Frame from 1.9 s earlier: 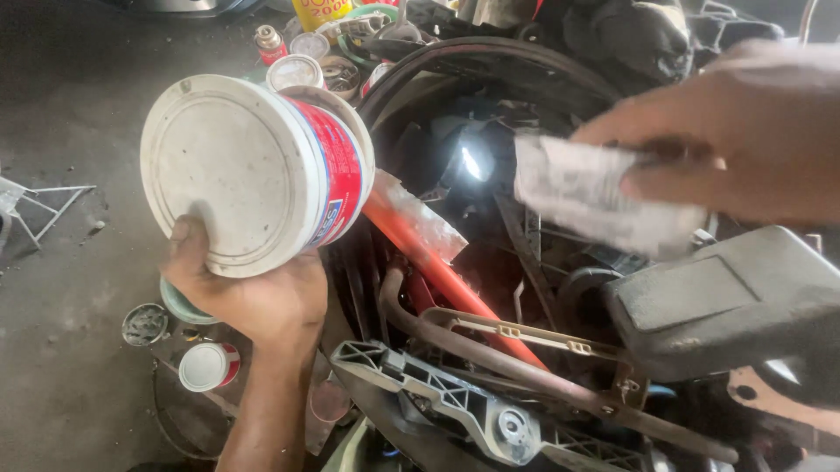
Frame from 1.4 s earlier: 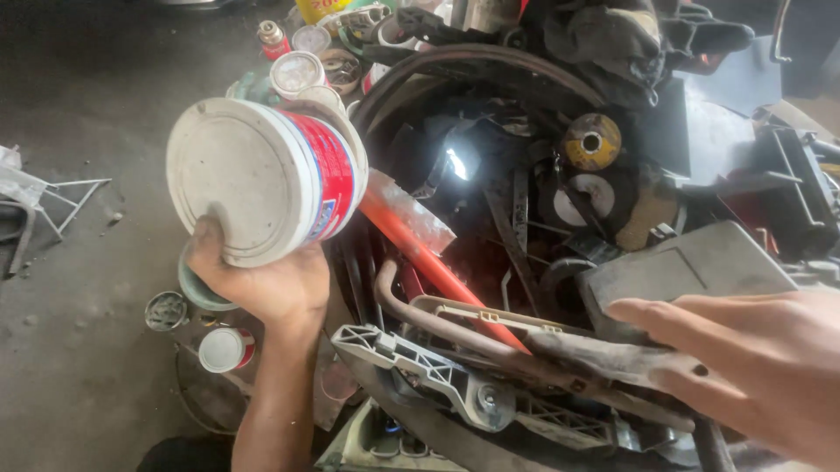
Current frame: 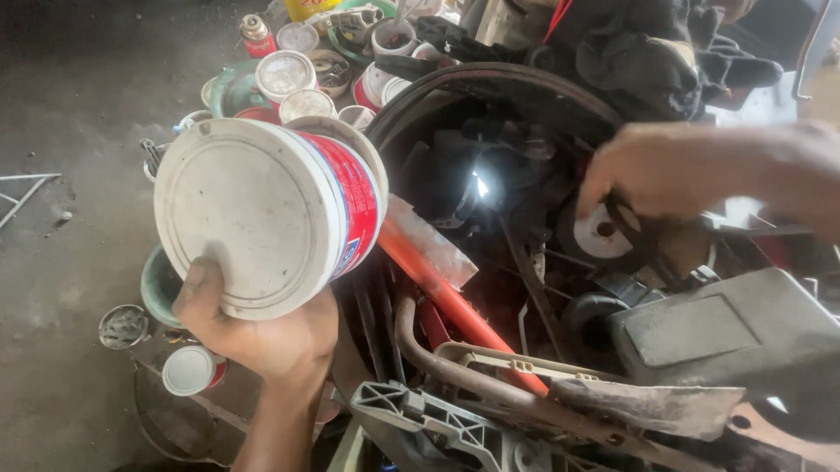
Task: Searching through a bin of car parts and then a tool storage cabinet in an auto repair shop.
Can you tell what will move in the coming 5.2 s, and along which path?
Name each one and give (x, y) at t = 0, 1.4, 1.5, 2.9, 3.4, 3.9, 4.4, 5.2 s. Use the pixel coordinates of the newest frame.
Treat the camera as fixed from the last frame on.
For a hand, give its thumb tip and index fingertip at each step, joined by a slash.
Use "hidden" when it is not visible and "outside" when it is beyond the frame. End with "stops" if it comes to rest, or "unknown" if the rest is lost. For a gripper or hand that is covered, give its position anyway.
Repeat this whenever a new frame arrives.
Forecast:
white styrofoam chunk: hidden hidden hidden (479, 240) (528, 310) (528, 310) (544, 312) (575, 340)
crumpled printed paper packet: hidden (529, 134) (534, 134) (593, 258) (657, 279) (733, 303) (733, 303) hidden
black plastic bracket: hidden hidden hidden (516, 186) (558, 259) stops
left hand: (198, 267)/(222, 184) (205, 262)/(229, 194) (206, 263)/(226, 195) (204, 265)/(228, 196) (200, 271)/(223, 198) (198, 273)/(222, 204) (198, 271)/(224, 194) (188, 271)/(226, 173)
right hand: (625, 194)/(570, 209) (550, 147)/(562, 131) (554, 142)/(578, 132) (615, 201)/(571, 171) unknown

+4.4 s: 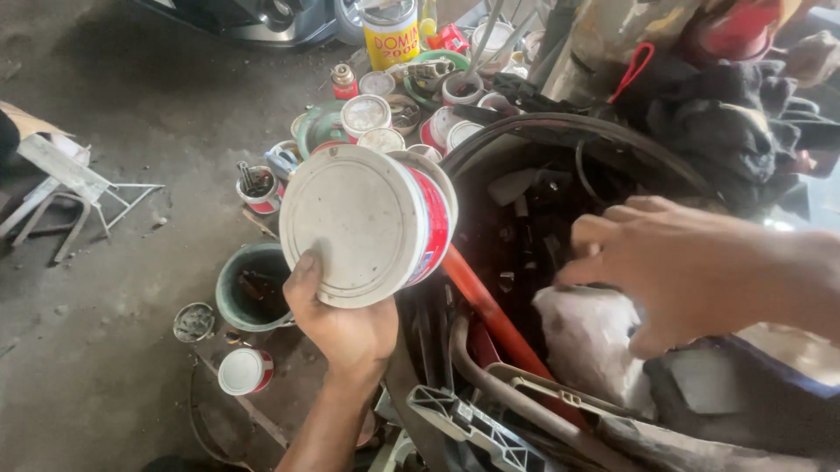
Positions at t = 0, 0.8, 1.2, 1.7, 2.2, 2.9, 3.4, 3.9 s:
white styrofoam chunk: (591, 341) (621, 371) (618, 373) (625, 340) (625, 340) (625, 340) (629, 304) (476, 219)
left hand: (305, 260)/(327, 203) (308, 256)/(335, 186) (295, 258)/(320, 190) (301, 260)/(325, 202) (302, 266)/(320, 217) (311, 270)/(332, 227) (310, 264)/(331, 213) (300, 262)/(321, 201)
right hand: (646, 351)/(557, 283) (646, 402)/(648, 336) (626, 357)/(598, 313) (587, 283)/(566, 269) (604, 278)/(540, 250) (545, 265)/(497, 246) (692, 318)/(633, 278) (766, 375)/(640, 274)

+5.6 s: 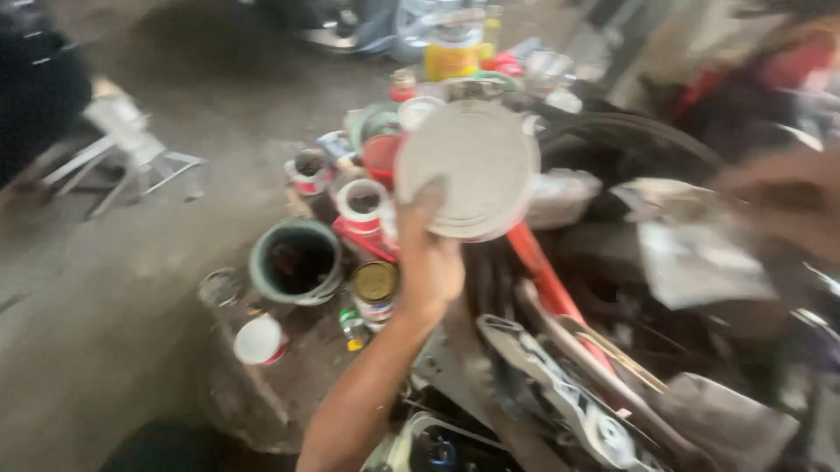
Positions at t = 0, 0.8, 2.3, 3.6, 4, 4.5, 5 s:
white tub with red label: (467, 170) (430, 185) (431, 178) (429, 190) (432, 180) (434, 180) (445, 183)
crumpled printed paper packet: (693, 243) (587, 157) stops
dark safety glasses: hidden hidden hidden (588, 154) (620, 145) stops
yellow grinding disc: (672, 206) (672, 206) (672, 206) (672, 206) (672, 206) (672, 206) (678, 222)
left hand: (418, 200)/(420, 179) (392, 203)/(403, 155) (391, 207)/(403, 168) (390, 209)/(401, 164) (391, 207)/(403, 168) (394, 204)/(407, 164) (415, 203)/(419, 150)
right hand: (698, 203)/(689, 187) (647, 337)/(655, 345) (678, 334)/(668, 330) (638, 213)/(592, 155) (732, 345)/(641, 279) (695, 277)/(672, 258) (714, 221)/(691, 213)

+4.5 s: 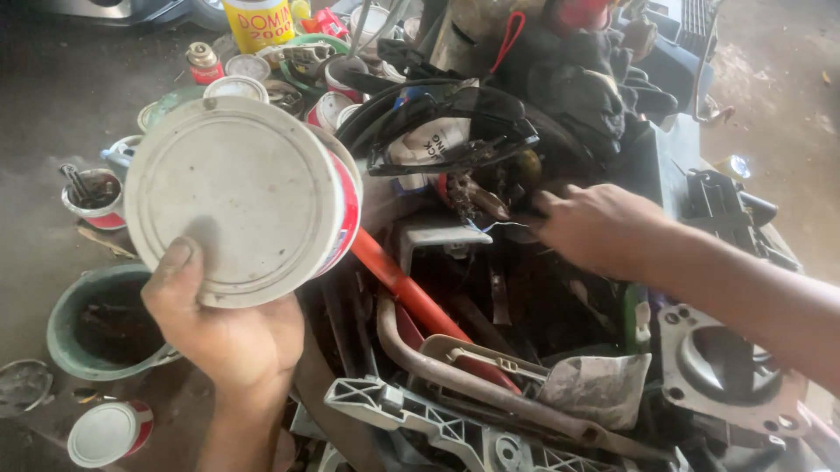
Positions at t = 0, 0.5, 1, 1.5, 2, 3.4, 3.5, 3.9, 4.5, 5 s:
white tub with red label: (241, 201) (281, 205) (312, 205) (290, 210) (288, 212) (291, 236) (296, 250) (281, 241) (312, 262) outside
yellow grinding disc: (525, 173) (538, 190) (551, 164) (558, 197) (562, 218) hidden hidden hidden hidden hidden
silver throttle body: (730, 367) (730, 367) (730, 367) (730, 367) (679, 335) (542, 196) stops
black work gloves with red cuff: (577, 85) (577, 85) (577, 85) (577, 85) (577, 85) (577, 85) (571, 74) (624, 129) (767, 397) (767, 397)
left hand: (177, 255)/(196, 184) (193, 258)/(202, 164) (198, 247)/(215, 165) (182, 256)/(197, 167) (188, 265)/(206, 185) (189, 258)/(205, 168) (192, 256)/(209, 166) (174, 254)/(198, 163) (182, 250)/(220, 149) (2, 470)/(136, 211)
right hand: (562, 239)/(540, 223) (570, 182)/(548, 176) (597, 142)/(593, 154) (583, 198)/(551, 93) (727, 410)/(623, 301) (581, 101)/outside (555, 130)/(596, 13) (625, 199)/(623, 103) outside (685, 346)/(677, 340)

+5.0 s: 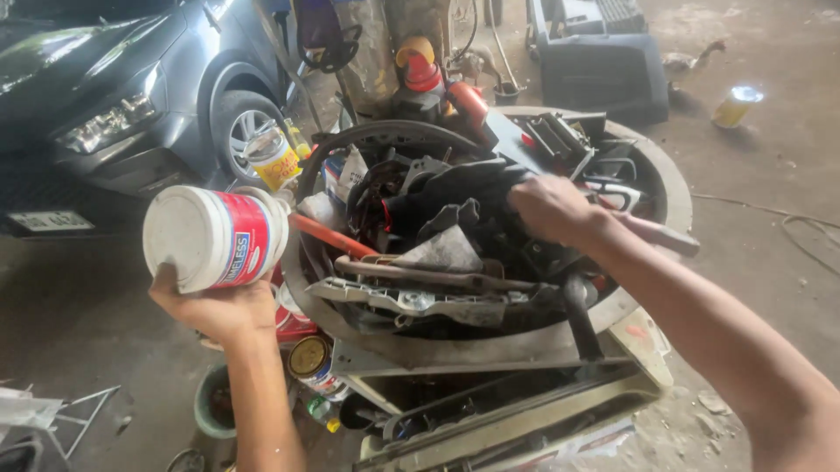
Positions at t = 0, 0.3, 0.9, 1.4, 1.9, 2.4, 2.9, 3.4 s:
white tub with red label: (214, 240) (204, 297) (231, 308) (216, 415) outside (353, 172) (395, 180) (395, 175)
fridge-style tool cabinet door: (518, 422) (518, 422) (518, 422) (518, 422) (518, 422) (518, 422) (510, 421) (496, 407)
left hand: (163, 267)/(187, 215) (150, 325)/(171, 264) (179, 341)/(205, 278) (157, 463)/(185, 385) outside/(290, 425) (309, 161)/(327, 155) (370, 162)/(350, 170) (293, 233)/(275, 245)
right hand: (532, 214)/(530, 213) (520, 187)/(509, 175) (526, 204)/(514, 190) (603, 276)/(600, 261) (442, 457)/(412, 378) (541, 410)/(528, 383) (525, 376)/(520, 357) (502, 381)/(502, 363)

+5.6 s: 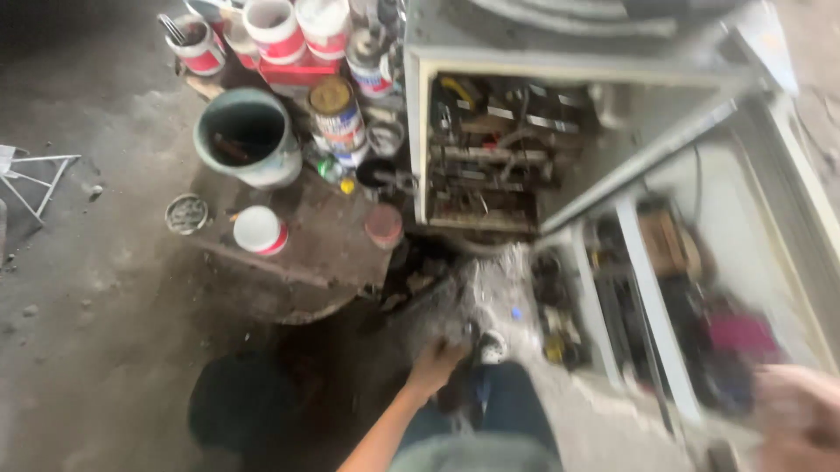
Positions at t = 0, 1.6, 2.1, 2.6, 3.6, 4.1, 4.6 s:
fridge-style tool cabinet door: (689, 288) hidden (503, 281) stops
black and silver laser level: hidden hidden hidden hidden (489, 106) (513, 191) (498, 229)
left hand: (466, 346)/(456, 352) (445, 150)/(419, 147) (437, 142)/(410, 139) (431, 140)/(407, 140) (434, 140)/(409, 140) (457, 175)/(438, 171) (488, 206)/(504, 215)
right hand: (740, 367)/(733, 355) (486, 112)/(492, 91) unknown

